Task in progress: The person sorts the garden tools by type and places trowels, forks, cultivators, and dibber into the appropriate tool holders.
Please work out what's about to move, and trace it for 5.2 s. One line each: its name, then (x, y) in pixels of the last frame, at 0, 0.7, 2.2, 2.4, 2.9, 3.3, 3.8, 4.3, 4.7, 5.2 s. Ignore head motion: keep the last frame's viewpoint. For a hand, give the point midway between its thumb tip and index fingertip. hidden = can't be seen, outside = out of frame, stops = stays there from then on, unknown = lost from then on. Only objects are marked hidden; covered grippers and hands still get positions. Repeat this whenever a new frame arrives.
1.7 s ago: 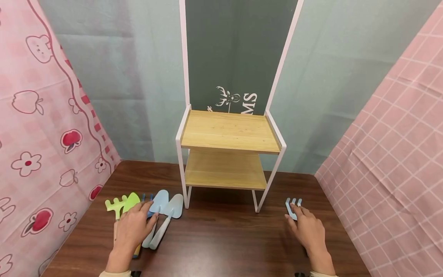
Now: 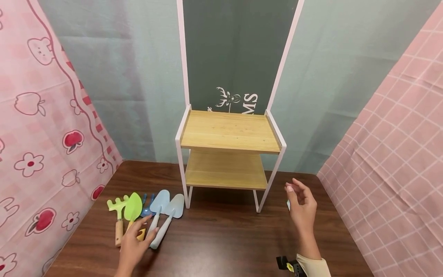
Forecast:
pale grey-blue trowel: (171, 216) (171, 216) (171, 216) (171, 216) (171, 216) (171, 216) (171, 216) (169, 217) (169, 218) (161, 213)
left hand: (156, 225) (153, 231) (160, 238) (161, 239) (161, 240) (161, 242) (161, 246) (158, 240) (157, 235) (153, 235)
right hand: (297, 185) (296, 175) (288, 151) (287, 151) (284, 150) stops

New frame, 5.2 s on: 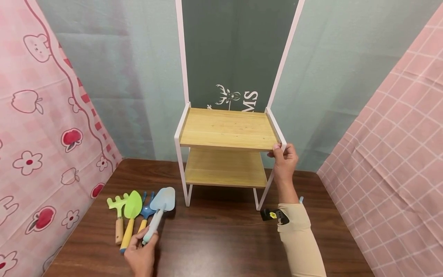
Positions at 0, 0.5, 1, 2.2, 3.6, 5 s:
pale grey-blue trowel: (161, 211) (159, 209) (158, 203) (153, 189) (152, 164) (172, 142)
left hand: (154, 232) (152, 231) (150, 229) (145, 218) (145, 192) (165, 169)

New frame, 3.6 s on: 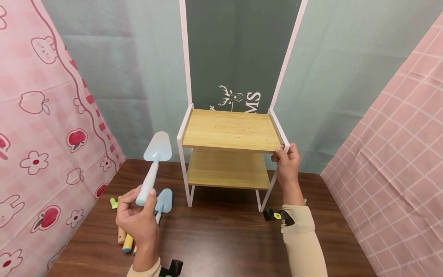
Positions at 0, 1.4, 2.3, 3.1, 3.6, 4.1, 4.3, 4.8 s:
pale grey-blue trowel: (155, 164) (174, 142) (193, 135) (197, 130) stops
left hand: (148, 192) (167, 169) (188, 157) (195, 148) (196, 145) (197, 145) (197, 145) (198, 142)

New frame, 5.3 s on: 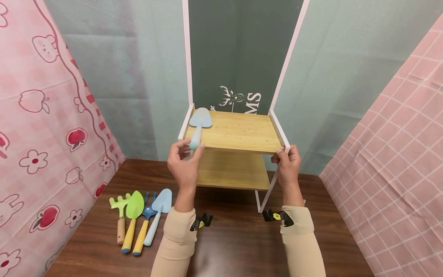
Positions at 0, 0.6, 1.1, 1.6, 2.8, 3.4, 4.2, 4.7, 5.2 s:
left hand: (199, 142) (200, 145) (196, 155) (189, 167) (182, 202) (169, 214) (161, 221) (158, 233) (157, 235)

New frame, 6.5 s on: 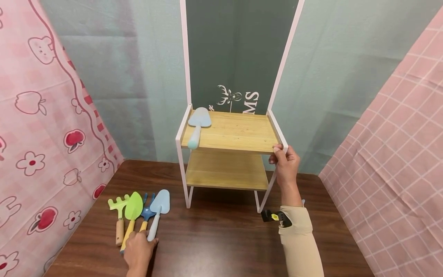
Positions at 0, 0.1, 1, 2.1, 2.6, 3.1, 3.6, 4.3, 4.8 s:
light blue trowel: (158, 214) (158, 214) (158, 214) (153, 209) (152, 202) (151, 196) (152, 186) (154, 173) (152, 166)
left hand: (154, 241) (153, 241) (149, 229) (147, 230) (149, 227) (146, 224) (146, 216) (149, 209) (148, 202)

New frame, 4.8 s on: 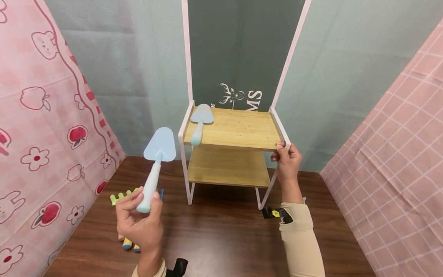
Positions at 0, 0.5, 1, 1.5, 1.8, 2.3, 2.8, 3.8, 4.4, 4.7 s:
light blue trowel: (157, 164) (166, 156) (180, 147) (196, 141) (205, 139) (218, 135) (226, 133) (231, 127) (235, 123) (236, 123)
left hand: (152, 199) (160, 192) (173, 179) (190, 170) (201, 166) (216, 158) (226, 153) (237, 142) (243, 133) (245, 131)

